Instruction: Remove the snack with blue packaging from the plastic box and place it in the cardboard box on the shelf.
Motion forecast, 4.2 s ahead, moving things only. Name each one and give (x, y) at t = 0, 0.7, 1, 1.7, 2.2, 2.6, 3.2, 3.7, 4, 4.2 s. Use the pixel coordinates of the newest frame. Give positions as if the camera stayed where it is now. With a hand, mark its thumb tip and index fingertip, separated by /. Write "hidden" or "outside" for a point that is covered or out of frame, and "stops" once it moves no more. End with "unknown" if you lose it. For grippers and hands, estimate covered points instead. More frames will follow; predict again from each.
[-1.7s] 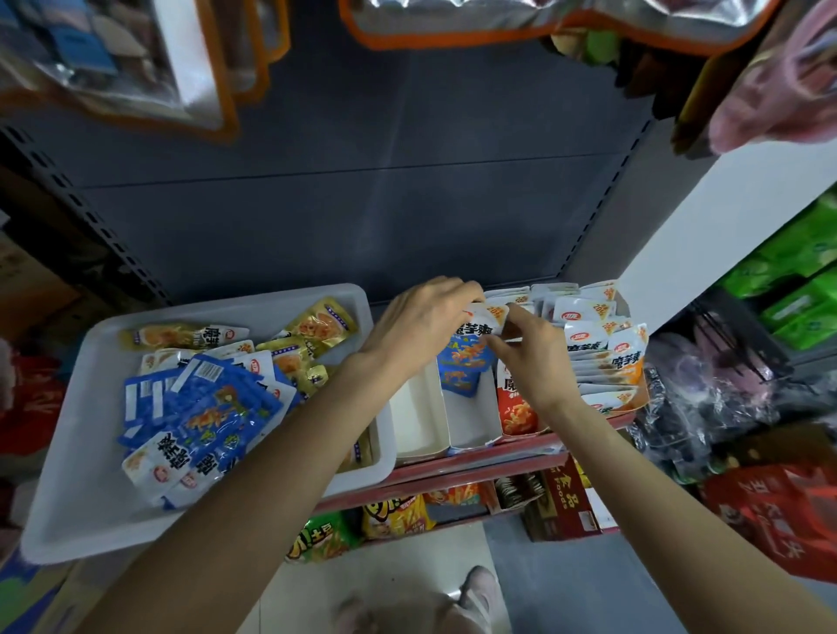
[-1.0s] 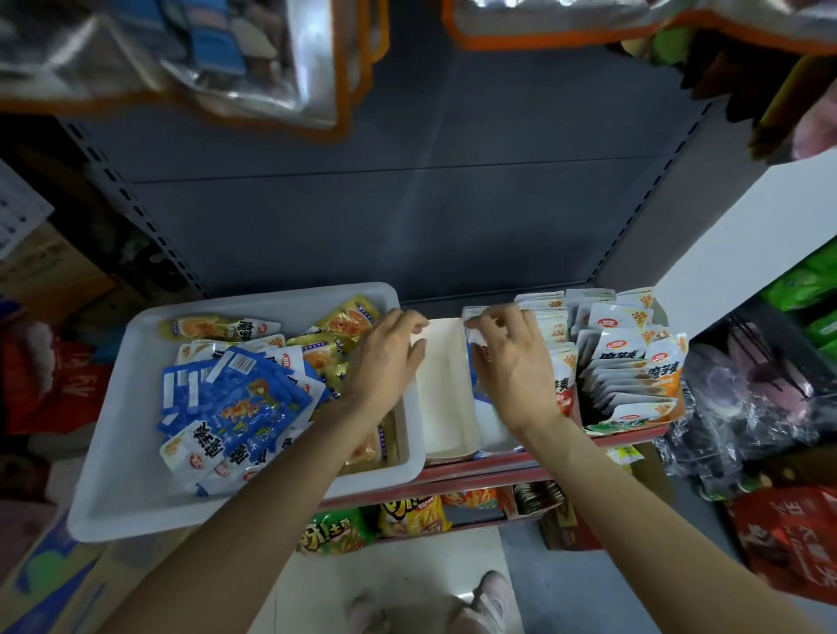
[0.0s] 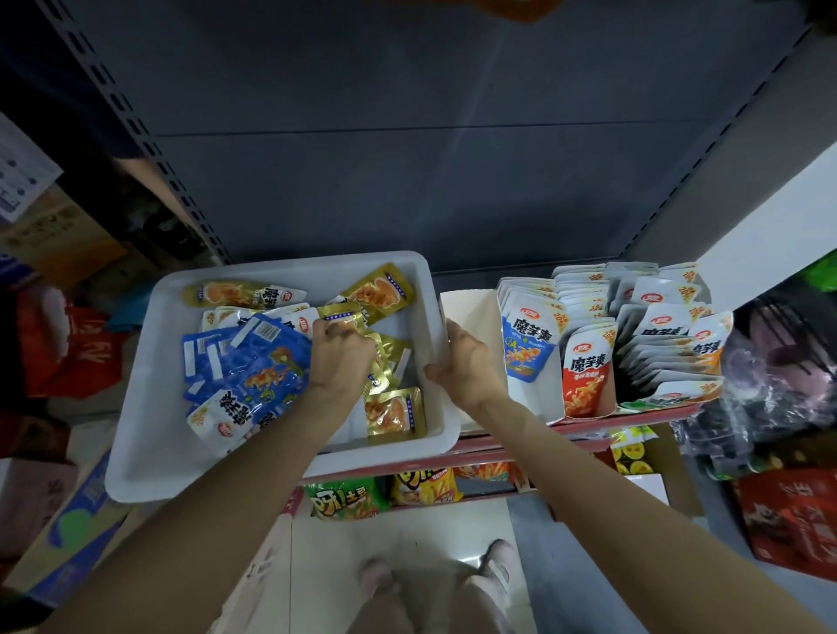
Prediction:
blue and white snack packet: hidden (429, 345) (483, 335) (563, 339) (540, 342) (527, 346) (527, 346) (527, 346) (527, 346) hidden
blue and white snack packet: hidden hidden hidden hidden hidden hidden (294, 338) (371, 340) (429, 340) (466, 309)
left hand: (349, 353)/(356, 349) (471, 372)/(463, 361) (458, 332)/(418, 294) (537, 324)/(545, 304) (492, 318)/(496, 302) (364, 361)/(336, 311) (332, 368)/(312, 332) (406, 347)/(412, 331) (446, 369)/(473, 355) (478, 363)/(469, 333)
right hand: (427, 360)/(438, 326) (471, 338)/(467, 343) (523, 353)/(525, 352) (565, 336)/(565, 324) (549, 337)/(543, 309) (417, 356)/(419, 303) (433, 370)/(417, 334) (462, 311)/(441, 325) (463, 344)/(448, 351) (489, 329)/(481, 321)

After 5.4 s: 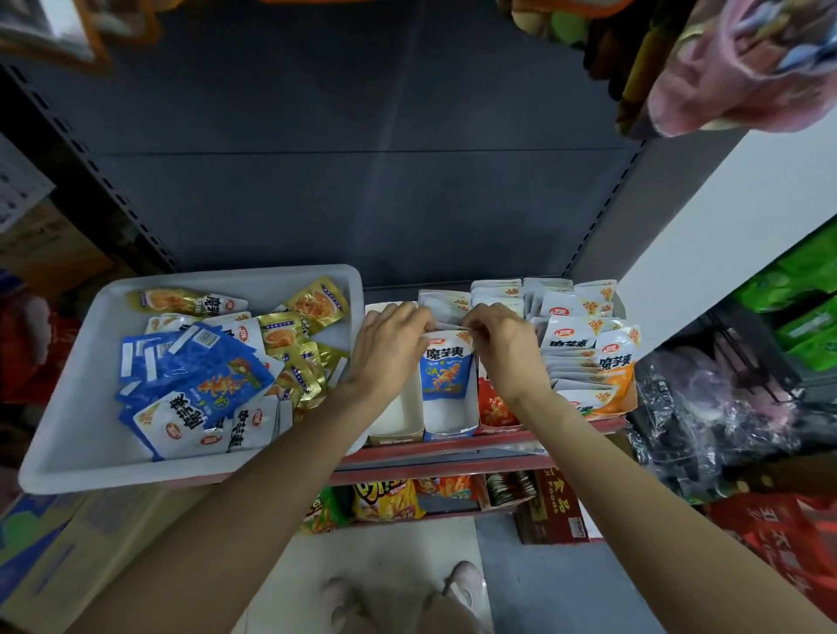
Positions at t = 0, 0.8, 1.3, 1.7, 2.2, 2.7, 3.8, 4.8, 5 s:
blue and white snack packet: (203, 403) (203, 403) (242, 403) (269, 392) (284, 394) (342, 306) (444, 361) stops
blue and white snack packet: hidden hidden hidden hidden hidden hidden (235, 364) (208, 351) (197, 335)
left hand: (425, 336)/(427, 323) (261, 356)/(259, 331) (179, 421)/(169, 378) (214, 402)/(197, 383) (247, 401)/(220, 394) (302, 286)/(288, 280) (411, 326)/(415, 318) (213, 404)/(205, 334) (203, 343)/(206, 326)
right hand: (478, 326)/(467, 325) (302, 364)/(288, 338) (241, 399)/(225, 364) (288, 398)/(274, 363) (299, 419)/(300, 373) (358, 323)/(367, 329) (458, 321)/(448, 320) (265, 336)/(257, 328) (240, 311)/(227, 310)

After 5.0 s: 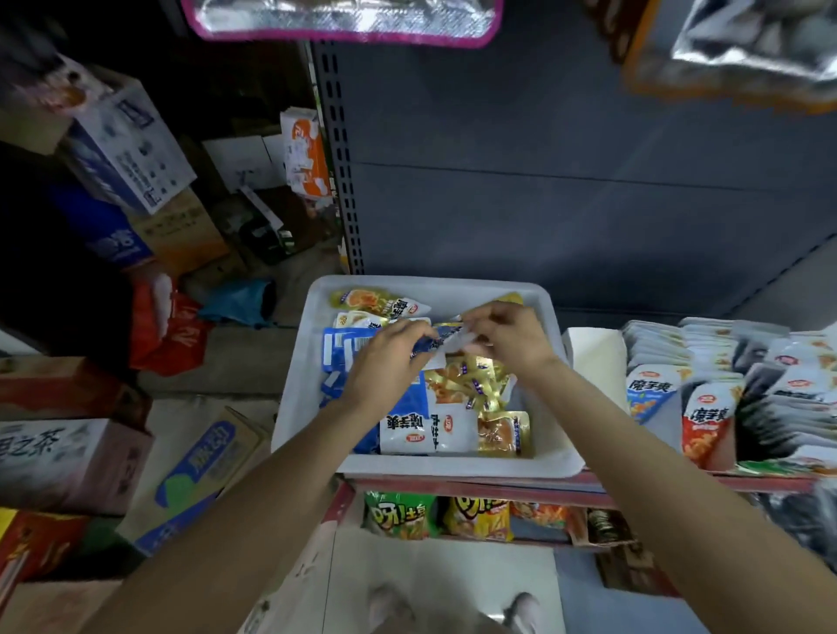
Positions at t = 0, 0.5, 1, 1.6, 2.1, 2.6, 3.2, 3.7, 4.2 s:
blue and white snack packet: (442, 340) (643, 343) (711, 356) (662, 402) (652, 404) (652, 404) (652, 404) (652, 404) hidden
blue and white snack packet: hidden (391, 347) (391, 347) (391, 347) (391, 347) (398, 351) (468, 333) (672, 356) (674, 386)
left hand: (432, 347)/(431, 330) (615, 327)/(610, 310) (684, 332)/(673, 329) (650, 366)/(650, 358) (472, 373)/(471, 355) (391, 400)/(374, 335) (451, 339)/(444, 346) (659, 339)/(663, 335) (673, 356)/(679, 335)
right hand: (471, 321)/(465, 319) (666, 299)/(679, 326) (736, 329)/(757, 351) (690, 369)/(677, 363) (526, 379)/(510, 362) (418, 373)/(425, 340) (488, 331)/(497, 303) (689, 350)/(695, 342) (702, 371)/(714, 376)

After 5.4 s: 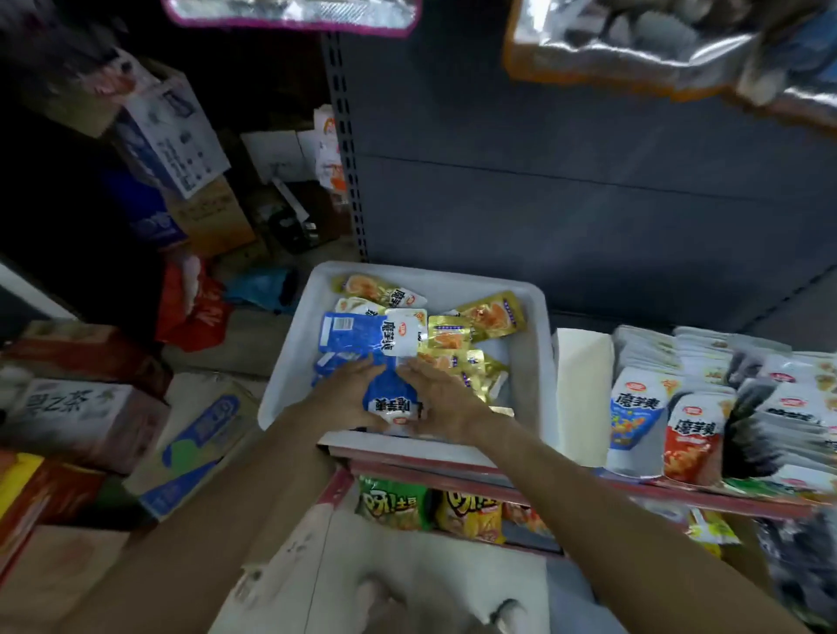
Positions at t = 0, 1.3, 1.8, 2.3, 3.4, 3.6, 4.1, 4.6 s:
blue and white snack packet: (391, 396) (637, 361) (659, 399) (639, 421) stops
blue and white snack packet: hidden (379, 387) (379, 387) (379, 387) (395, 396) (415, 400) (589, 356) (695, 377)
left hand: (391, 425)/(384, 362) (620, 350)/(607, 346) (662, 364)/(661, 355) (619, 365)/(614, 355) (379, 386)/(398, 377) (407, 391)/(407, 393) (562, 351)/(566, 347) (670, 366)/(666, 354)
right hand: (404, 421)/(401, 362) (669, 348)/(689, 350) (694, 373)/(693, 369) (651, 382)/(638, 364) (449, 418)/(436, 393) (453, 412)/(441, 395) (604, 325)/(603, 325) (706, 344)/(695, 335)

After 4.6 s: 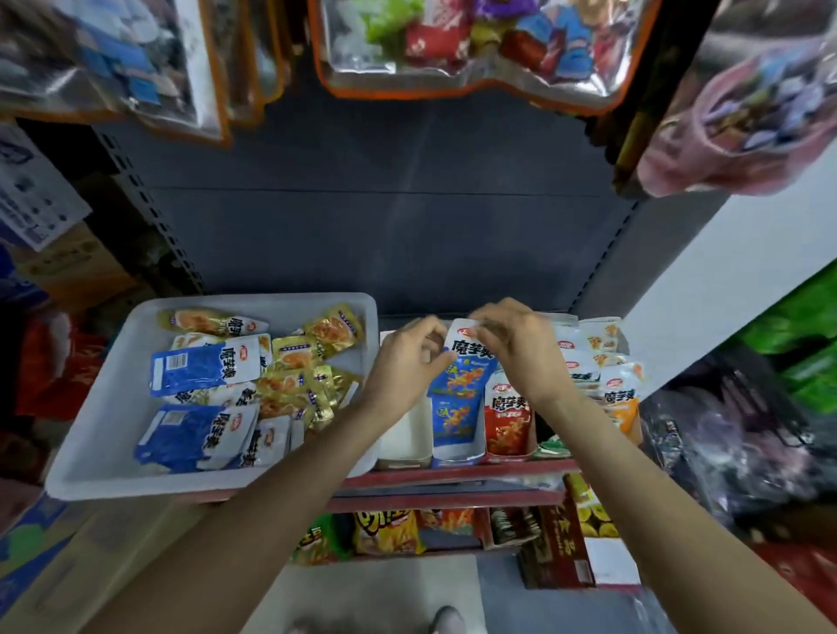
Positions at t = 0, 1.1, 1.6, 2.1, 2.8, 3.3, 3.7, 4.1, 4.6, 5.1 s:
blue and white snack packet: (467, 358) (448, 418) (448, 418) (448, 418) (448, 418) (448, 418) hidden hidden hidden hidden
blue and white snack packet: (208, 365) (208, 365) (211, 362) (225, 383) (356, 355) (467, 363) (460, 400) (451, 417) stops
left hand: (454, 352)/(448, 341) (360, 372)/(360, 366) (199, 393)/(190, 351) (222, 398)/(216, 354) (330, 342)/(337, 345) (449, 353)/(447, 350) (448, 359)/(449, 340) (402, 370)/(402, 353) (211, 427)/(201, 418) (235, 458)/(219, 426)
right hand: (474, 327)/(467, 320) (393, 368)/(384, 352) (233, 402)/(244, 358) (243, 370)/(241, 355) (369, 318)/(369, 323) (491, 334)/(484, 332) (482, 354)/(465, 350) (448, 383)/(440, 370) (243, 430)/(248, 397) (250, 419)/(239, 412)

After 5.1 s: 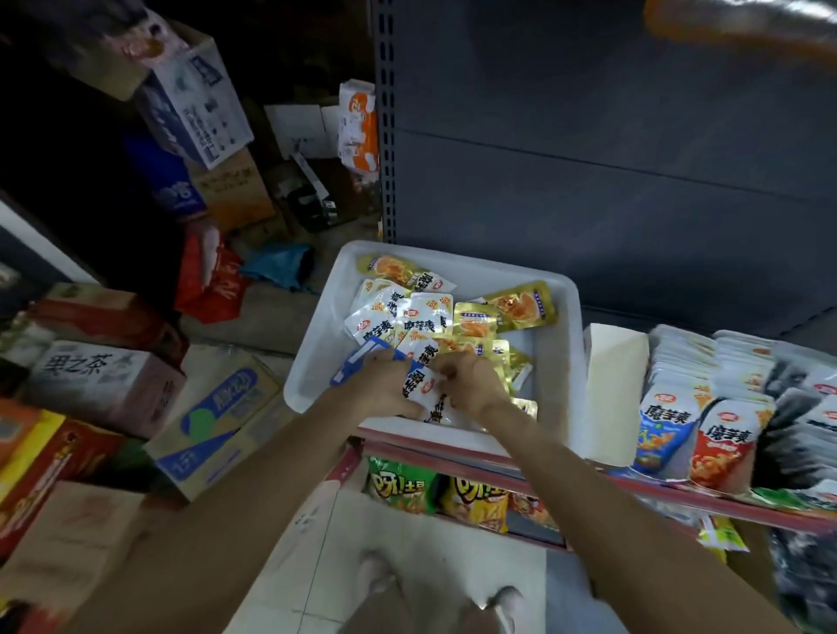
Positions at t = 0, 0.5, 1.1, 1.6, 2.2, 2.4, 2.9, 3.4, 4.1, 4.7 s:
blue and white snack packet: (403, 376) (492, 357) (610, 371) (722, 392) (673, 439) (670, 438) stops
blue and white snack packet: hidden (371, 372) (371, 372) (371, 372) (371, 372) (371, 372) (368, 369) (409, 370) (602, 333) (668, 390)
left hand: (430, 412)/(406, 375) (487, 376)/(496, 340) (628, 342)/(627, 312) (700, 364)/(702, 355) (661, 393)/(664, 389) (648, 386)/(651, 378) (446, 407)/(412, 373) (412, 379)/(395, 380) (605, 341)/(594, 335) (688, 371)/(700, 357)
right hand: (446, 379)/(432, 368) (531, 333)/(515, 327) (631, 359)/(641, 378) (745, 384)/(752, 394) (715, 407)/(704, 385) (699, 405)/(686, 383) (485, 402)/(474, 384) (462, 405)/(455, 389) (642, 353)/(637, 356) (714, 408)/(740, 430)

